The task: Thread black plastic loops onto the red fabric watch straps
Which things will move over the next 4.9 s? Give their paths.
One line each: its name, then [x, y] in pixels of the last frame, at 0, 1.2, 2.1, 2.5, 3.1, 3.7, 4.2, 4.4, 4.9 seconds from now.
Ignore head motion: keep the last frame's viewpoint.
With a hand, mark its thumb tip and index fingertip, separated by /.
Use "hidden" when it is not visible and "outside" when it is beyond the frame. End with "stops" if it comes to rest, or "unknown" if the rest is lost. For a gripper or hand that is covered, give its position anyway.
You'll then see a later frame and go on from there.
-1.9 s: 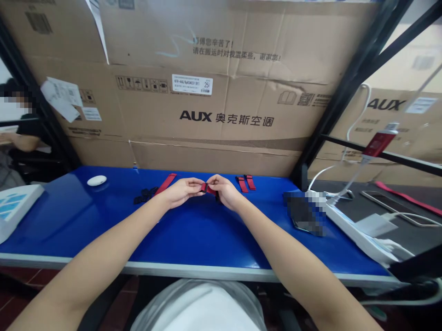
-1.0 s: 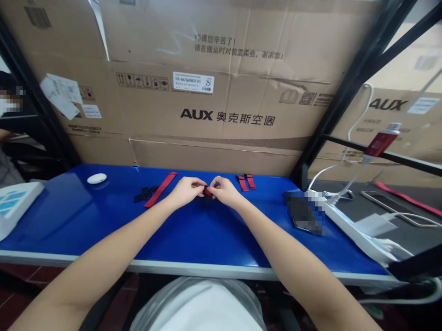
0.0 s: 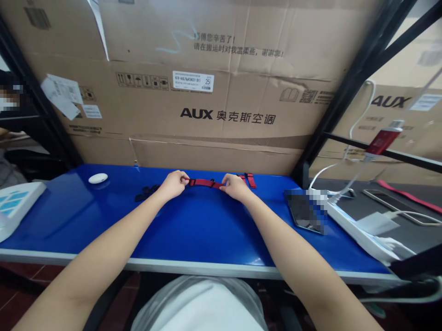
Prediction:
red fabric watch strap: [205, 183] [208, 187] [208, 187] [209, 182] [209, 184] [205, 193] stops
left hand: [188, 183]/[189, 181] [209, 184]/[204, 183] [211, 192]/[210, 182] [210, 186]/[206, 178] [206, 182]/[202, 178] [204, 203]/[203, 198] [204, 204]/[208, 195] [203, 204]/[204, 191] [200, 203]/[195, 189]
right hand: [220, 188]/[222, 185] [211, 186]/[212, 189] [211, 187]/[215, 188] [207, 189]/[207, 178] [205, 189]/[204, 181] [214, 190]/[217, 186] [212, 199]/[214, 188] [207, 204]/[212, 188] [207, 204]/[212, 188]

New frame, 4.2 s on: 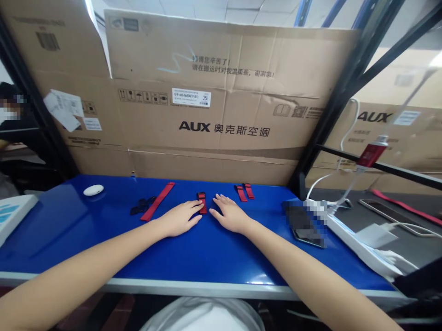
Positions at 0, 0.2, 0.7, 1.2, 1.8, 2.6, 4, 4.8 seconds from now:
red fabric watch strap: [202, 203] [202, 203] [202, 203] [202, 203] [207, 197] [242, 192] [244, 196] [244, 196]
red fabric watch strap: [158, 201] [158, 201] [158, 201] [158, 201] [166, 191] [167, 191] [204, 219] [199, 211]
left hand: [202, 217]/[206, 207] [201, 217]/[202, 203] [198, 215]/[193, 201] [199, 215]/[193, 201] [167, 197]/[159, 193] [165, 201]/[168, 198] [157, 196]/[150, 196] [195, 202]/[194, 198]
right hand: [211, 211]/[213, 199] [206, 217]/[210, 199] [206, 217]/[210, 199] [205, 217]/[210, 200] [207, 216]/[202, 205] [241, 202]/[241, 200] [210, 218]/[212, 215] [206, 204]/[206, 208]

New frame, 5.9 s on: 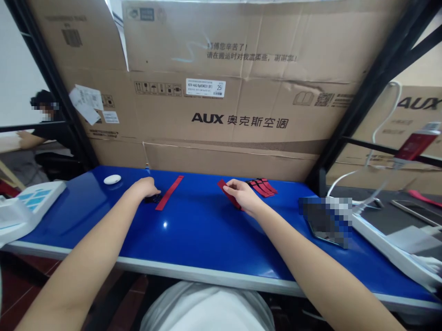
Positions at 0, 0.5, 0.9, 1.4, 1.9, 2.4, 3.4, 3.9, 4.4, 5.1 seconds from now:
red fabric watch strap: [229, 193] [220, 193] [217, 197] [215, 195] [215, 200] [215, 200] [212, 191] [212, 195] [212, 198] [216, 195]
left hand: [160, 195]/[152, 195] [170, 187]/[165, 186] [207, 193]/[206, 191] [212, 195]/[211, 194] [212, 200]/[214, 196] [210, 201]/[215, 198] [198, 188]/[197, 187] [212, 188]/[205, 189] [216, 194]/[214, 191] [215, 194]/[212, 191]
right hand: [222, 187]/[226, 190] [220, 193]/[222, 194] [218, 195]/[220, 198] [216, 190]/[215, 188] [219, 197]/[222, 199] [219, 200]/[224, 200] [229, 193]/[231, 192] [215, 197]/[216, 200] [214, 195]/[218, 201] [218, 191]/[222, 197]

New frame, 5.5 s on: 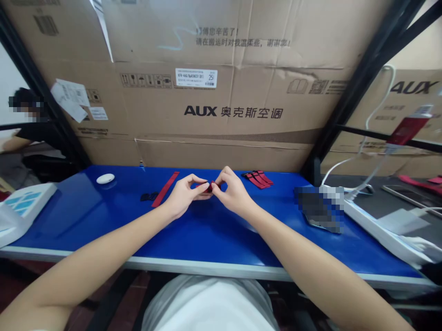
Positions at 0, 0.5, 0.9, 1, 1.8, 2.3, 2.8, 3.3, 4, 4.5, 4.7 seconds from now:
red fabric watch strap: [211, 188] [212, 191] [212, 199] [211, 195] [206, 187] [208, 187] [211, 187] [213, 189] [210, 199] [209, 189] [209, 189]
left hand: [209, 185]/[206, 183] [209, 187]/[209, 184] [213, 197]/[214, 194] [213, 194]/[214, 190] [211, 193]/[211, 182] [211, 193]/[208, 183] [209, 194]/[204, 185] [206, 190]/[203, 185] [210, 209]/[214, 203] [210, 200]/[215, 194] [209, 200]/[211, 189]
right hand: [214, 184]/[219, 190] [211, 188]/[216, 192] [212, 198]/[217, 201] [212, 193]/[217, 196] [213, 189]/[213, 189] [211, 195]/[209, 179] [211, 194]/[209, 184] [208, 195]/[208, 186] [218, 195]/[217, 181] [215, 199]/[218, 186] [214, 202]/[217, 185]

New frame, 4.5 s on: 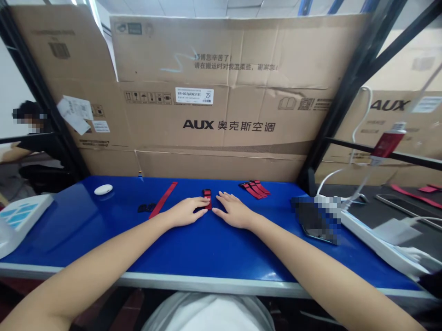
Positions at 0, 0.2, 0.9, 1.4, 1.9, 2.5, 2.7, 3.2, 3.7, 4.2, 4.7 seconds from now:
red fabric watch strap: [207, 200] [207, 200] [207, 200] [207, 200] [207, 200] [207, 196] [229, 191] [241, 190] stops
red fabric watch strap: [163, 200] [163, 200] [163, 200] [163, 200] [163, 200] [166, 195] [176, 199] [205, 210] [213, 215] [212, 216] [211, 210]
black plastic loop: [207, 195] [207, 195] [207, 195] [207, 195] [207, 195] [207, 194] [228, 188] [239, 186] stops
black plastic buckle loop: [207, 191] [207, 191] [207, 191] [207, 191] [207, 191] [206, 191] [226, 185] [235, 184] stops
black plastic loop: hidden hidden hidden hidden hidden hidden hidden hidden [160, 206] [192, 208] [198, 192]
left hand: [208, 211]/[213, 204] [207, 211]/[209, 199] [205, 212]/[200, 197] [205, 212]/[200, 197] unknown

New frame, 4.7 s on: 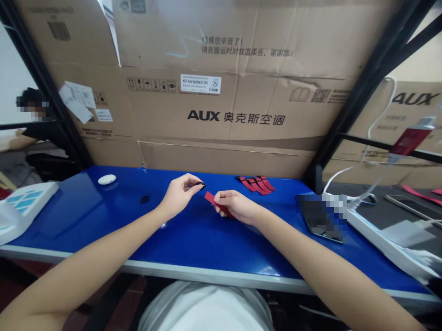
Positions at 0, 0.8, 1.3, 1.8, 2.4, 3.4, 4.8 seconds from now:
red fabric watch strap: [216, 203] [218, 199] [219, 192] [226, 195] [218, 201] [217, 201] [217, 195]
black plastic loop: [202, 185] [210, 191] hidden hidden hidden hidden [219, 193]
black plastic buckle loop: [145, 200] [145, 200] hidden hidden [202, 203] [209, 203] [206, 197]
left hand: [204, 186]/[201, 184] [210, 196]/[207, 199] [186, 185]/[187, 186] [155, 204]/[153, 195] [207, 201]/[206, 199] [213, 201]/[211, 198] [207, 196]/[207, 192]
right hand: [214, 201]/[217, 204] [217, 198]/[221, 199] [218, 192]/[224, 195] [222, 188]/[225, 191] [218, 199]/[220, 202] [216, 198]/[219, 200] [231, 195]/[231, 194]

